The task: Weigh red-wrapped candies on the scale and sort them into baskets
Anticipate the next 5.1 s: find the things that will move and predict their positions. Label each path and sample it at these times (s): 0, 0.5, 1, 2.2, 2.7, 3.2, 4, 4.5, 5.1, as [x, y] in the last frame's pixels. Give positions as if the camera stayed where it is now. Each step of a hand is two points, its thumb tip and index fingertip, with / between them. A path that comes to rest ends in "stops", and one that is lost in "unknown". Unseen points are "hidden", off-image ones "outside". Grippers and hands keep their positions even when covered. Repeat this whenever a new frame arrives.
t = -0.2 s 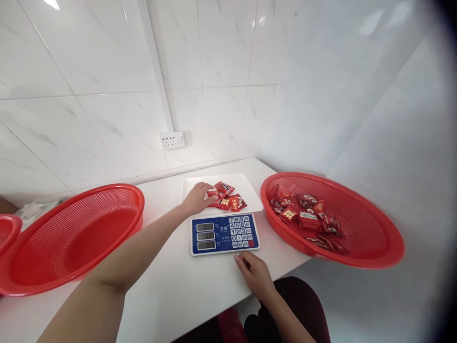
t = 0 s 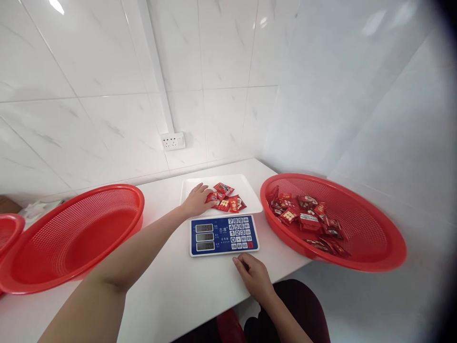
left hand: [217, 203]/[214, 193] [227, 212]/[229, 197] [224, 212]/[226, 202] [219, 202]/[219, 193] [218, 195]/[216, 185] [215, 196]/[219, 194] [214, 190]/[213, 183] [226, 210]/[226, 196] [225, 203]/[222, 201]

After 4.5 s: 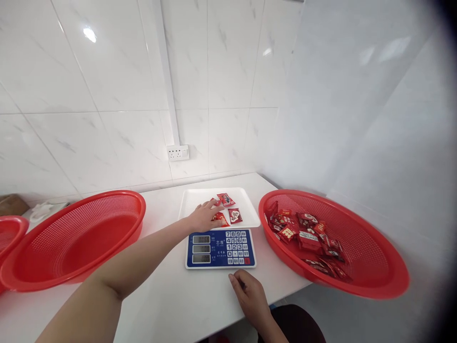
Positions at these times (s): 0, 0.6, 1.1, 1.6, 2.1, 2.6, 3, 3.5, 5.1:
pair of red-wrapped candies: [218, 219] [221, 215] [222, 216] [223, 218] [183, 198] [136, 226] stops
bunch of three red-wrapped candies: [228, 205] [228, 205] [228, 205] [228, 205] [228, 205] [228, 205] [228, 205] [235, 208] [132, 203]
left hand: [224, 222]/[225, 208] [224, 214]/[220, 212] [227, 213]/[226, 205] [229, 213]/[229, 209] [190, 189]/[189, 193] [138, 208]/[132, 210] [205, 203]/[208, 198] [233, 216]/[233, 199] [139, 202]/[131, 205]

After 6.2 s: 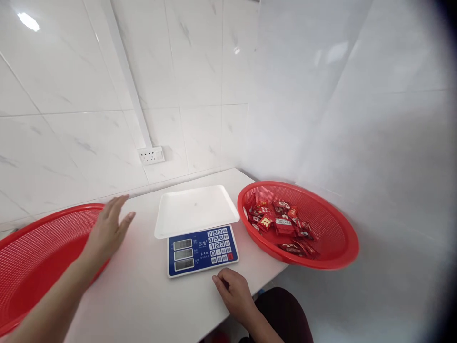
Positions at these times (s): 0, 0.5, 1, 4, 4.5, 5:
left hand: [133, 213]/[128, 198] [235, 314]/[239, 309] [233, 296]/[237, 303] [228, 294]/[235, 294] stops
right hand: [216, 275]/[220, 288] [277, 246]/[278, 256] unknown

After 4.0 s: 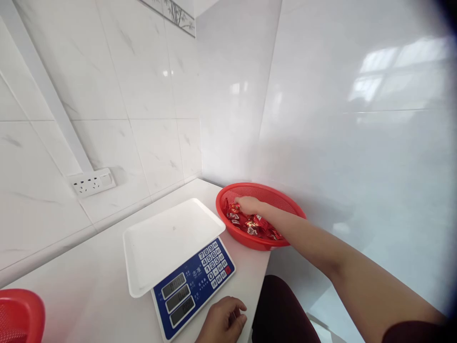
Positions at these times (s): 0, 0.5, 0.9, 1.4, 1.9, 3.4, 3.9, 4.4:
red candy packet with gold character: hidden hidden hidden [250, 206] [247, 201] [185, 236] stops
right hand: [234, 204]/[232, 203] [241, 210]/[234, 204] [257, 224]/[254, 221] [253, 215]/[253, 214] [245, 203]/[245, 203] unknown

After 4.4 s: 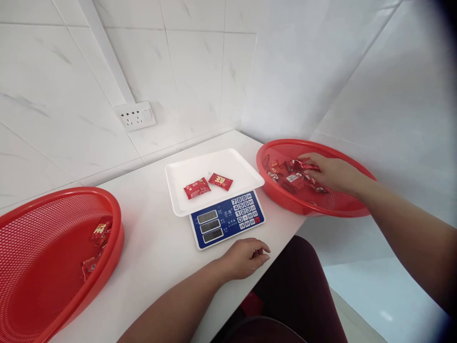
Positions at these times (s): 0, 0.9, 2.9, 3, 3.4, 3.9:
dark red candy packet: hidden hidden hidden hidden [289, 171] [238, 173]
red candy packet with white circle: hidden hidden hidden hidden [293, 166] [252, 157]

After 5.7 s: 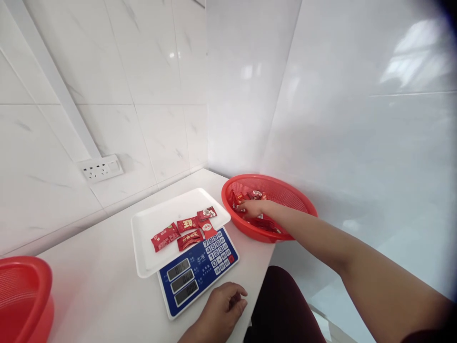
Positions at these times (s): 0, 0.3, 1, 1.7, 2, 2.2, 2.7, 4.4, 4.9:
red plastic basket: [21, 303] [21, 303] [21, 303] [21, 303] [21, 303] [21, 303] [21, 303] hidden outside
dark red candy packet: hidden hidden hidden [248, 227] [238, 268] [237, 291] [244, 295] [242, 291] [242, 292]
left hand: [244, 300]/[248, 297] [245, 301]/[249, 298] [245, 303]/[250, 298] [247, 302]/[248, 289] [240, 291]/[241, 274] [248, 299]/[252, 299] [250, 314]/[243, 322] unknown

